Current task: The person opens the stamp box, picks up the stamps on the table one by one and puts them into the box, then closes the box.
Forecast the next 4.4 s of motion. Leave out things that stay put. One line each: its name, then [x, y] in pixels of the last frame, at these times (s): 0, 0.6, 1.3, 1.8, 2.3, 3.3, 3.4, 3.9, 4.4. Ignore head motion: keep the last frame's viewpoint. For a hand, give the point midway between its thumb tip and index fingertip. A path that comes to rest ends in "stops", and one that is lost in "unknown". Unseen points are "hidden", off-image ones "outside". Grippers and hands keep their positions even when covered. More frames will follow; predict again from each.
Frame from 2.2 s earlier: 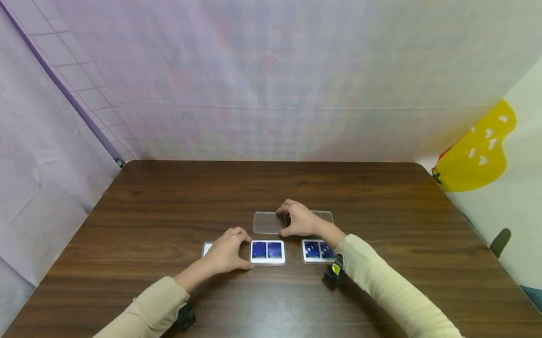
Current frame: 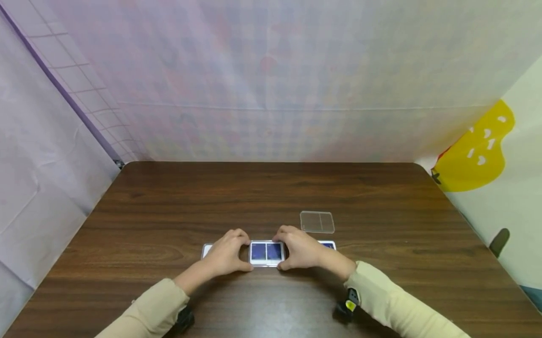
clear plastic box lid: [317, 222] [317, 222] [317, 222] [318, 223] [319, 226] [322, 252] [322, 252] [322, 252] hidden
left hand: [261, 253] [274, 245] [309, 248] stops
right hand: [283, 252] [302, 232] [332, 218] [333, 221] [334, 225] [339, 249] stops

